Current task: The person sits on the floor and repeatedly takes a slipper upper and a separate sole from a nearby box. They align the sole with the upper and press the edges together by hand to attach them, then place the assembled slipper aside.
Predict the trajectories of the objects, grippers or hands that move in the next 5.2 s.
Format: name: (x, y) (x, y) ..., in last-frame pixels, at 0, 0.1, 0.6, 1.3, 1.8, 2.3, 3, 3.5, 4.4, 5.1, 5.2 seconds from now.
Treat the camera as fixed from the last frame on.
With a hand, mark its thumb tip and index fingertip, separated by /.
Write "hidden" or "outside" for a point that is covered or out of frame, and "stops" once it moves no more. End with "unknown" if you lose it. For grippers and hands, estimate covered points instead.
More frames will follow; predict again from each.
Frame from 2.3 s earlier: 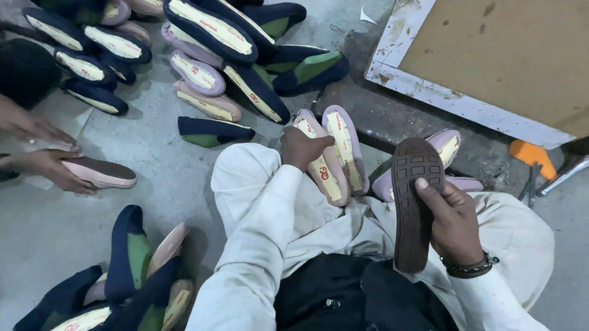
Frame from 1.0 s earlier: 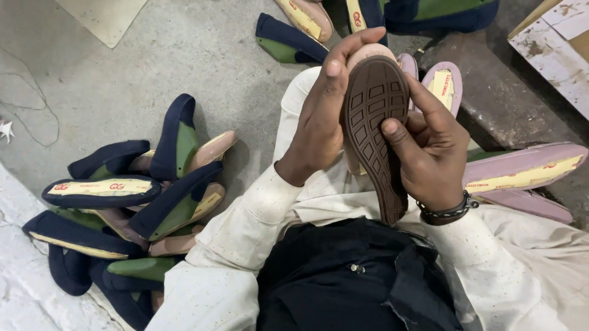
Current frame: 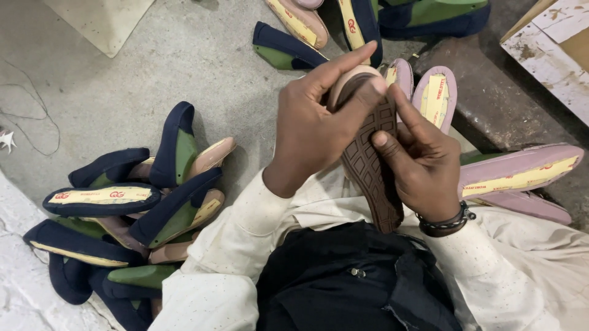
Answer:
brown rubber sole: (372, 152) (370, 152) (383, 169) (362, 184) (355, 181) (385, 170) (398, 188) (381, 197) (350, 172) (355, 166) (357, 166)
peach-pink slipper upper: (354, 124) (351, 124) (333, 159) (347, 166) (340, 168) (384, 143) (405, 155) (404, 195) (373, 172) (373, 160) (374, 162)
left hand: (381, 82)/(375, 48) (372, 81)/(376, 63) (307, 210)/(275, 193) (344, 241)/(328, 177) (341, 239)/(326, 177) (387, 203)/(369, 122) (410, 163)/(406, 127) (403, 128)/(395, 138) (369, 182)/(363, 155) (391, 203)/(348, 151) (390, 201)/(353, 152)
right hand: (376, 137)/(396, 90) (373, 137)/(388, 90) (430, 154)/(458, 111) (383, 148)/(400, 123) (371, 143)/(385, 121) (393, 166)/(421, 140) (413, 176)/(420, 174) (406, 164)/(410, 112) (398, 167)/(388, 143) (361, 172)/(385, 160) (354, 150)/(378, 140)

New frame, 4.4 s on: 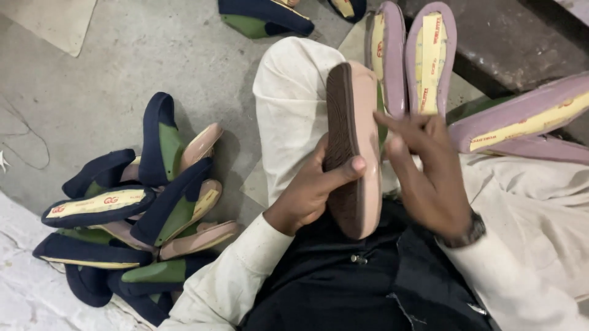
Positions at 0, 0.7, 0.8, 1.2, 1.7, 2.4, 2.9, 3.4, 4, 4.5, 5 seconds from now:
brown rubber sole: (341, 150) (346, 142) (349, 142) (340, 3) (378, 146) (399, 167) (423, 184) (442, 185) (472, 121) (448, 158) (452, 173)
peach-pink slipper upper: (366, 147) (365, 133) (368, 134) (325, 1) (399, 139) (419, 148) (441, 180) (444, 175) (497, 137) (440, 142) (451, 144)
left hand: (361, 161)/(355, 127) (389, 180)/(338, 125) (388, 178)/(344, 124) (373, 190)/(357, 106) (377, 146)/(393, 71) (413, 146)/(414, 102) (450, 117)/(443, 132) (482, 91)/(449, 126) (524, 17)/(448, 78) (466, 137)/(477, 101) (499, 137)/(491, 115)
right hand: (391, 140)/(379, 112) (354, 148)/(380, 130) (344, 124)/(370, 108) (386, 87)/(379, 40) (400, 200)/(411, 169) (403, 161)/(429, 125) (428, 143)/(443, 123) (504, 69)/(475, 121) (415, 213)/(442, 145) (446, 153)/(497, 80) (504, 119)/(486, 101)

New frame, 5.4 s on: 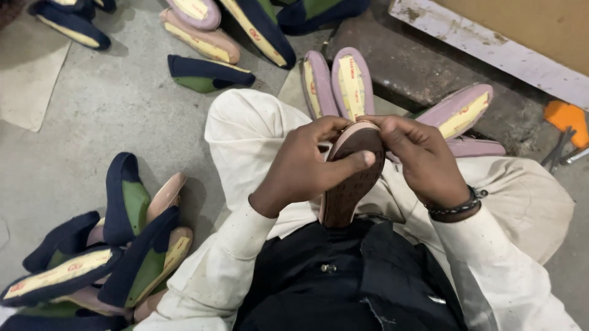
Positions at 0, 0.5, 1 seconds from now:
brown rubber sole: (350, 177) (195, 128) hidden
peach-pink slipper upper: (339, 156) (184, 118) hidden
left hand: (371, 157)/(356, 129) (152, 120)/(150, 145) (96, 119)/(100, 134)
right hand: (384, 116)/(359, 115) (278, 155)/(275, 128) (261, 197)/(254, 157)

